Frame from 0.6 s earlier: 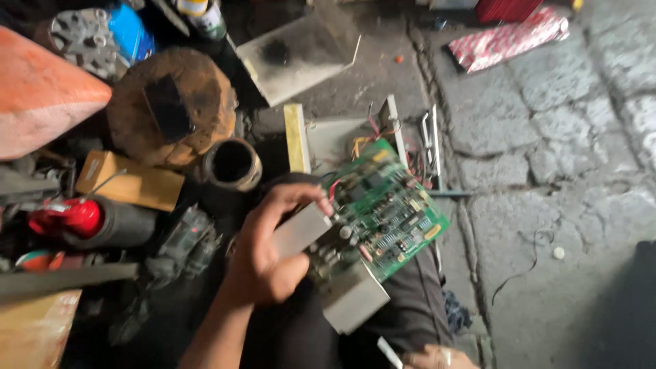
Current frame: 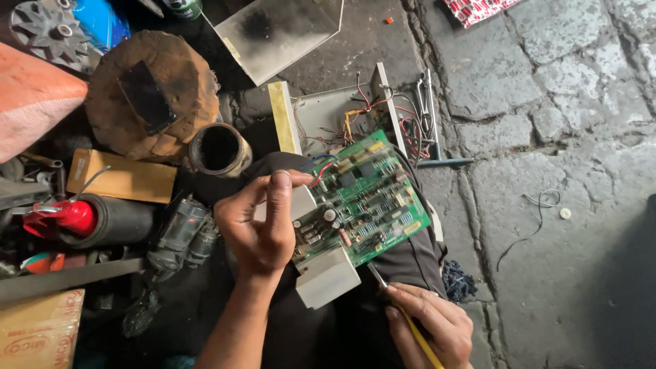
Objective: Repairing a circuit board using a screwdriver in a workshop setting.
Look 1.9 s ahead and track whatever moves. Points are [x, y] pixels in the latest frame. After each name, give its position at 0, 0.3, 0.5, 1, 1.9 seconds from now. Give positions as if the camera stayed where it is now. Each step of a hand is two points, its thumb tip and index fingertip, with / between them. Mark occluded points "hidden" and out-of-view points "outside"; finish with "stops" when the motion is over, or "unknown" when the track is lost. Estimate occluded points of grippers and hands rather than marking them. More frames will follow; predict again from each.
green circuit board with metal heat sinks: [351, 213] [347, 211] [345, 210] [337, 207] [334, 207]
yellow screwdriver with green handle: [412, 327] [411, 326] [407, 324] [403, 316] [436, 306]
left hand: [282, 174]/[298, 174] [279, 158]/[300, 165] [281, 162]/[300, 163] stops
right hand: [392, 306]/[394, 289] [392, 301]/[390, 285] [387, 296]/[384, 280] [379, 289]/[377, 271] [414, 275]/[411, 260]

